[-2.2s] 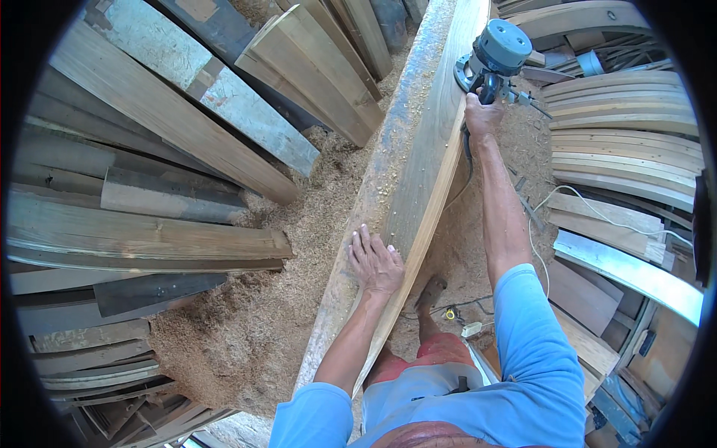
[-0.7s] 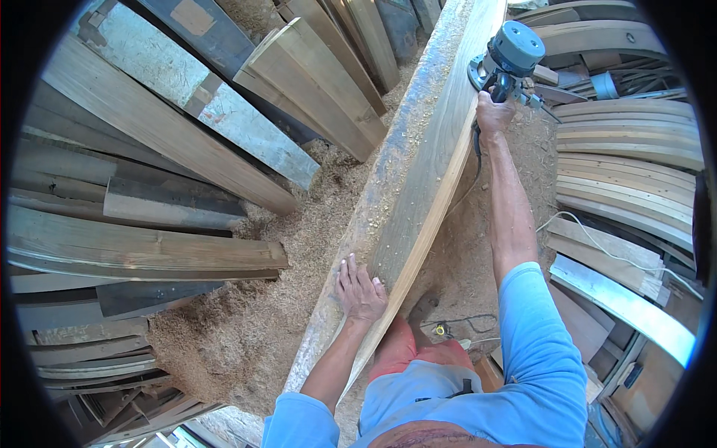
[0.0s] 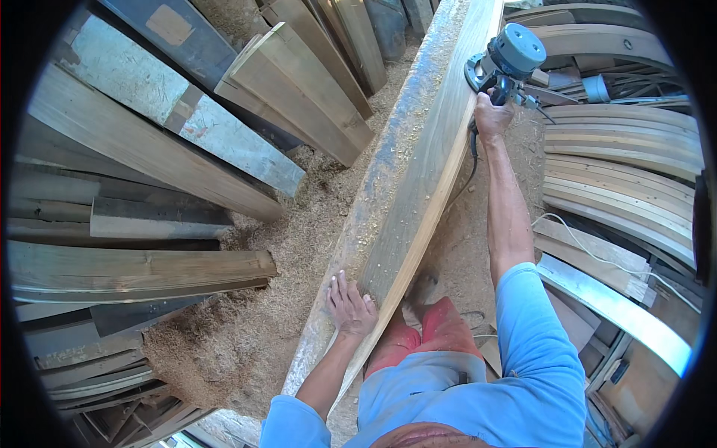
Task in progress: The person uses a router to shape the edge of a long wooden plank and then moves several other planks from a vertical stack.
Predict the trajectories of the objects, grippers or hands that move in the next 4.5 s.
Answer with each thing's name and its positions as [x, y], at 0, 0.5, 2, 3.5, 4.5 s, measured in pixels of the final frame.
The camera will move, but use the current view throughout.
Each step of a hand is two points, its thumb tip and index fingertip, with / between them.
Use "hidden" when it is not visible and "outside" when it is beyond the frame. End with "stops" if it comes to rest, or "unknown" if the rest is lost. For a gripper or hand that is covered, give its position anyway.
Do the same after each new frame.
blue-grey electric router: [510, 63] [509, 58] [512, 43] [514, 23] [515, 13]
left hand: [367, 299]/[352, 281] [365, 299]/[350, 282] [429, 149]/[411, 136] [427, 156]/[408, 141] [424, 158]/[408, 143]
right hand: [484, 92]/[487, 93] [484, 87]/[488, 88] [489, 70]/[493, 70] [495, 48]/[497, 47] [496, 36]/[499, 36]

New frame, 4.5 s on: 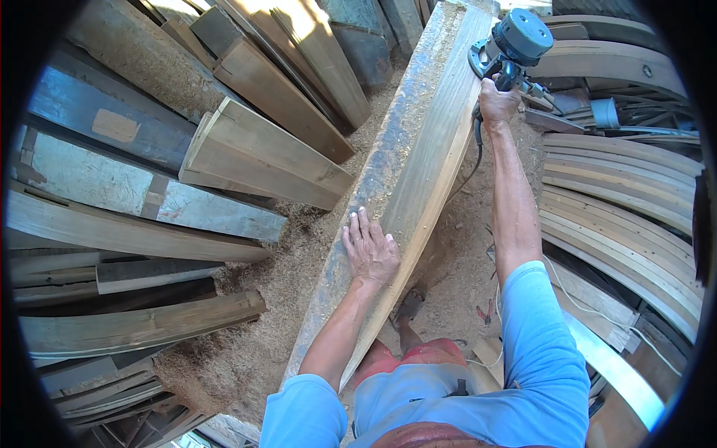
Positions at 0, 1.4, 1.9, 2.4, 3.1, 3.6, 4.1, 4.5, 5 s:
blue-grey electric router: [515, 48] [517, 31] [518, 29] [523, 32] [549, 119] [514, 222] [502, 216] [491, 214] [496, 207]
long grooved wooden plank: [409, 213] [409, 213] [409, 213] [409, 213] [409, 213] [400, 202] [362, 226] [362, 231] [356, 253]
left hand: [388, 239]/[373, 221] [387, 244]/[372, 225] [384, 246]/[371, 226] [381, 248]/[368, 227] [376, 244]/[362, 224] [405, 270]/[379, 232] [364, 262]/[352, 223] [365, 239]/[351, 212] [359, 257]/[349, 237]
right hand: [489, 79]/[492, 79] [497, 57]/[504, 51] [495, 58]/[502, 52] [510, 67]/[513, 60] [550, 136]/[549, 137] [516, 221]/[516, 227] [505, 219]/[506, 227] [496, 216]/[498, 222] [504, 205]/[507, 212]

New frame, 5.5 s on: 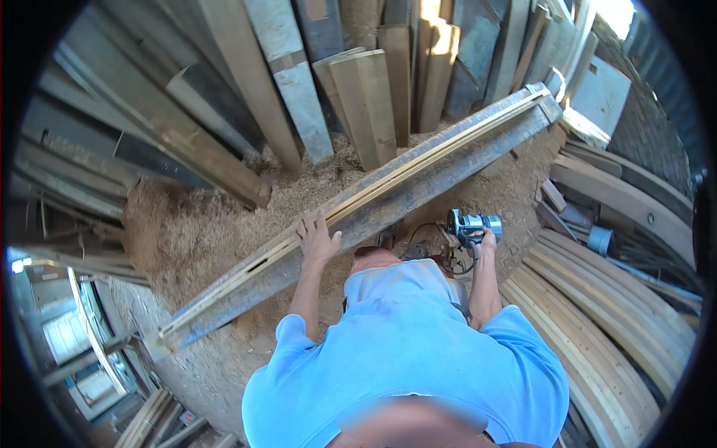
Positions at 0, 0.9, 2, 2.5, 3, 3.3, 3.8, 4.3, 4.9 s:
blue-grey electric router: [474, 227] [442, 220] [411, 246] [417, 243] [420, 244] [419, 248] [415, 253] [395, 265] [375, 280]
long grooved wooden plank: [342, 209] [282, 243] [282, 249] [281, 252] [284, 248] [283, 244] [289, 246] [291, 254] [292, 259]
left hand: [339, 235]/[319, 211] [341, 244]/[323, 219] [281, 263]/[278, 247] [284, 270]/[280, 254] [285, 268]/[280, 252] [283, 266]/[281, 254] [277, 267]/[275, 256] [270, 278]/[273, 255] [261, 282]/[267, 261]
right hand: [482, 224]/[483, 228] [447, 212]/[446, 215] [421, 238]/[422, 240] [425, 235]/[425, 236] [428, 238]/[428, 239] [428, 242]/[426, 244] [422, 250]/[422, 254] [403, 267]/[402, 270] [384, 279]/[381, 283]

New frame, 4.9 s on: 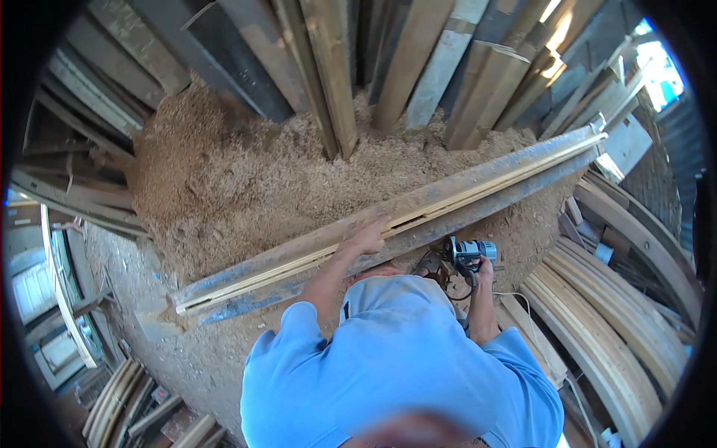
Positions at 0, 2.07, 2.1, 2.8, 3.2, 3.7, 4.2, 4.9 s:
blue-grey electric router: [472, 253] [449, 299] [448, 301] [430, 328] [410, 327] [370, 329] [341, 357] [296, 353]
long grooved wooden plank: [383, 222] [311, 271] stops
left hand: [377, 241]/[386, 217] [377, 258]/[390, 228] [378, 260]/[391, 231] [374, 267]/[386, 239] [306, 285]/[304, 258] [241, 292]/[230, 273] [238, 287]/[232, 270] [241, 287]/[236, 272]
right hand: [481, 253]/[480, 257] [454, 297]/[451, 298] [453, 299]/[450, 300] [436, 326]/[432, 327] [417, 329]/[414, 330] [377, 332]/[371, 335] [341, 359]/[337, 363] [294, 358]/[295, 359]

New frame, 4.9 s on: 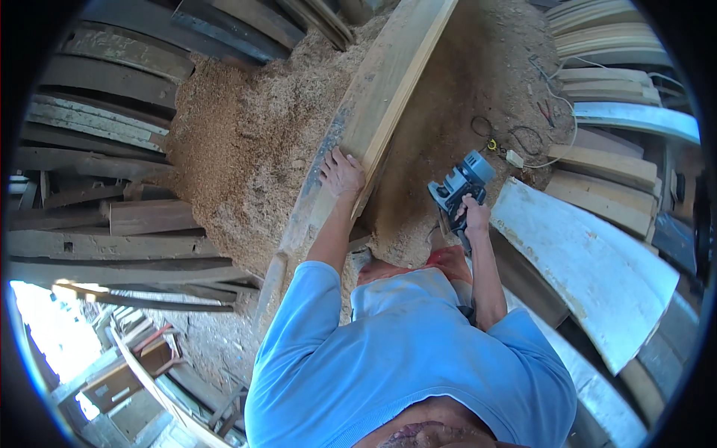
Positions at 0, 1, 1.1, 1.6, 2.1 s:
blue-grey electric router: [462, 187] [386, 190] [385, 192] [368, 203] [372, 192]
left hand: [351, 156]/[336, 148] [335, 187]/[332, 176] stops
right hand: [465, 196]/[466, 197] [368, 245]/[377, 231] [361, 247]/[372, 234] [332, 248]/[343, 244] [334, 237]/[345, 236]

